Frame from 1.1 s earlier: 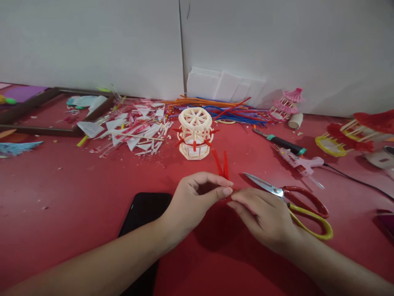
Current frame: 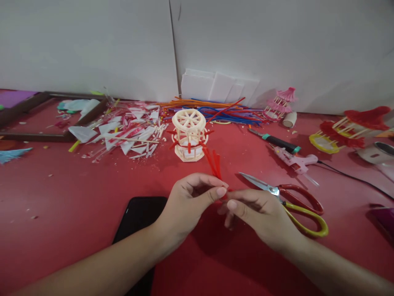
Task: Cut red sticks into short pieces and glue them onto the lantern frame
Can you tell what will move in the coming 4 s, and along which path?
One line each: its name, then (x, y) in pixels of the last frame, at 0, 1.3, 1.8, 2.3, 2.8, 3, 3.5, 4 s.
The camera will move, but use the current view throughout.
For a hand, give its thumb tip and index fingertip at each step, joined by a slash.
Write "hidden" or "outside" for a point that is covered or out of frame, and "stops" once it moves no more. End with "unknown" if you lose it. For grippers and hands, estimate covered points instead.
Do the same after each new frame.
bundle of red sticks: (216, 169) (223, 175) (217, 173) (221, 176) (224, 176) (224, 177) (224, 180) (226, 181)
left hand: (228, 190)/(223, 188) (232, 194)/(230, 188) (227, 186)/(213, 183) (230, 189)/(210, 183) (233, 191)/(213, 184) (233, 192)/(211, 185) (232, 195)/(213, 185) (233, 195)/(216, 184)
right hand: (225, 203)/(219, 208) (228, 204)/(226, 207) (238, 194)/(240, 195) (233, 192)/(232, 198) (234, 196)/(235, 203) (235, 197)/(234, 204) (232, 212)/(231, 191) (231, 209)/(230, 197)

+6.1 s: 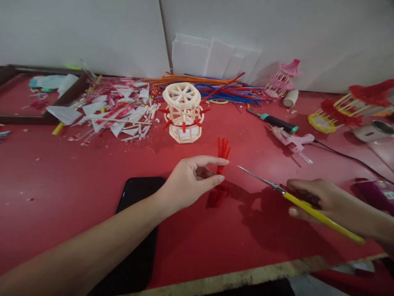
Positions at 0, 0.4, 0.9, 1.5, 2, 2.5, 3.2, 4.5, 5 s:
bundle of red sticks: (222, 160) (225, 163) (228, 165) (232, 168) (224, 158) (218, 151) (221, 152) (223, 153) (218, 150)
scissors with red and yellow handles: hidden (275, 196) (271, 196) (274, 200) (271, 192) (272, 162) (275, 161) stops
left hand: (226, 179)/(227, 165) (229, 184)/(230, 168) (231, 189)/(232, 173) (232, 194)/(236, 178) (229, 182)/(229, 164) (225, 174)/(221, 156) (230, 179)/(226, 159) (228, 177)/(227, 166) (214, 169)/(223, 161)

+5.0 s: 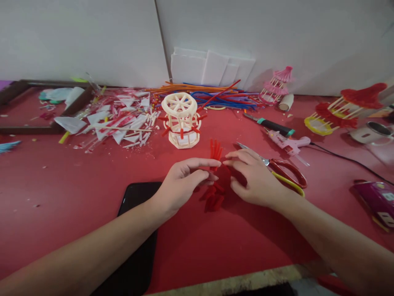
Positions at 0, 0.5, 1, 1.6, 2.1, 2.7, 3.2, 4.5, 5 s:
bundle of red sticks: (215, 155) (232, 175) (234, 174) (233, 176) (219, 166) (220, 167) (217, 165) (204, 155) (211, 158)
left hand: (211, 174)/(220, 166) (221, 190)/(231, 189) (225, 186)/(221, 180) (230, 188)/(227, 193) (226, 180)/(222, 179) (228, 182)/(224, 183) (226, 179)/(223, 180) (216, 165)/(214, 159) (219, 174)/(221, 164)
right hand: (233, 177)/(223, 166) (230, 177)/(225, 178) (225, 178)/(224, 179) (224, 185)/(222, 180) (226, 189)/(219, 180) (228, 189)/(218, 184) (223, 188)/(230, 181) (235, 166)/(235, 167) (232, 174)/(233, 178)

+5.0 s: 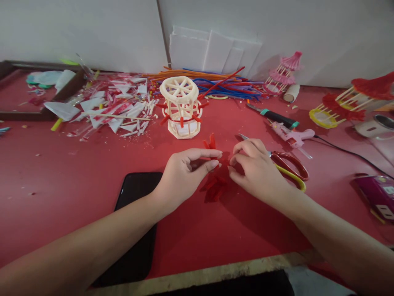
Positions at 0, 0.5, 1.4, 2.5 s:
bundle of red sticks: (212, 148) (212, 148) (213, 151) (216, 156)
left hand: (220, 164)/(221, 155) (224, 164)/(222, 152) (221, 163)/(221, 152) (228, 173)/(227, 157)
right hand: (232, 166)/(233, 170) (226, 168)/(227, 171) (227, 172)/(220, 167) (226, 176)/(222, 173)

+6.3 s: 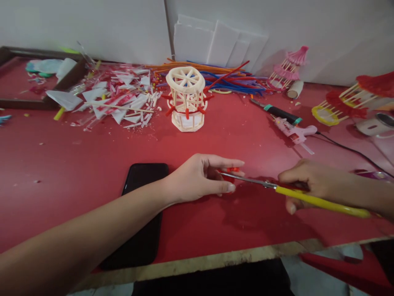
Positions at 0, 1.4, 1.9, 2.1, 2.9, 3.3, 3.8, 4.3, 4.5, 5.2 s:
bundle of red sticks: (233, 170) (231, 158) (231, 155) (213, 149) (210, 145) (210, 146) (214, 148) (223, 156) stops
scissors with red and yellow handles: (274, 187) (279, 148) stops
left hand: (238, 192)/(244, 165) (227, 176)/(244, 174) (228, 169)/(234, 149) (221, 153)/(212, 130) (218, 149)/(208, 134) (219, 149)/(209, 135) (222, 151)/(212, 137) (226, 159)/(221, 141) stops
right hand: (279, 206)/(299, 199) (230, 161)/(221, 157) (235, 144)/(233, 150) (235, 144)/(234, 149) (229, 164)/(227, 159) (230, 164)/(230, 161) (230, 161)/(225, 156) (228, 167)/(223, 154) stops

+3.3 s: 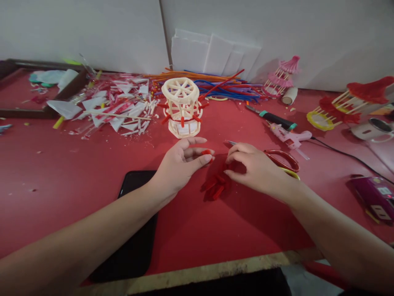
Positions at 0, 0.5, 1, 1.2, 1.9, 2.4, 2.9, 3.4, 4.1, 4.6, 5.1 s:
bundle of red sticks: (206, 153) (209, 155) (217, 163) (217, 163) (216, 164) (211, 157) (210, 156) hidden hidden hidden hidden
left hand: (214, 157)/(204, 143) (216, 159)/(207, 145) (220, 167)/(216, 148) (221, 167)/(216, 149) (221, 167)/(214, 149) (217, 161)/(210, 148) (218, 160)/(210, 150) (227, 185)/(228, 186) (220, 178)/(224, 167) (214, 180)/(223, 170) (212, 178)/(224, 171)
right hand: (226, 171)/(226, 168) (226, 167)/(221, 163) (222, 175)/(217, 162) (222, 177)/(216, 163) (222, 177)/(217, 165) (246, 139)/(241, 130) (222, 173)/(221, 166) (229, 163)/(228, 166) (238, 161)/(235, 162) (232, 174)/(241, 174) (243, 174)/(240, 176)

